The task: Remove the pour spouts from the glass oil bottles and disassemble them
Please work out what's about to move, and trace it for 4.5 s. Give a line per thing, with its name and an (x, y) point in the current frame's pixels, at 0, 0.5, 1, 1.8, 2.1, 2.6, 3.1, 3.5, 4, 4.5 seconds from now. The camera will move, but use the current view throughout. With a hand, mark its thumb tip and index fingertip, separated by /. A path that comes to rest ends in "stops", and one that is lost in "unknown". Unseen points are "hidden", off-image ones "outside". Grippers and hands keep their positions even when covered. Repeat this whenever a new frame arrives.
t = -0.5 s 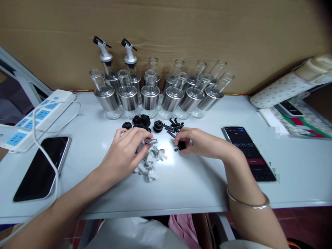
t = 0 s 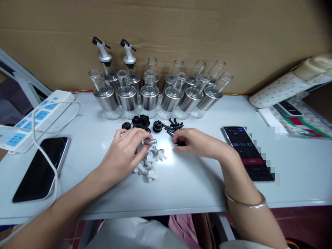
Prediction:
silver pour spout body: (148, 142) (148, 142) (148, 142) (149, 141) (149, 142) (153, 143) (157, 144) (156, 145) (151, 150) (149, 148)
left hand: (146, 143)/(151, 140) (146, 144)/(150, 141) (146, 143)/(150, 140) (147, 143)/(145, 139) (147, 144)/(145, 143) (150, 146)/(151, 144) (157, 154)/(153, 146) (156, 152)/(147, 148) (148, 164)/(134, 150) (140, 155)/(134, 152)
right hand: (175, 148)/(176, 146) (180, 143)/(179, 141) (184, 152)/(178, 145) (164, 143)/(160, 143) (159, 148)/(155, 147) (163, 145)/(165, 146) (160, 138)/(171, 150) (159, 138)/(167, 149) (160, 148)/(155, 152) (162, 156)/(153, 146)

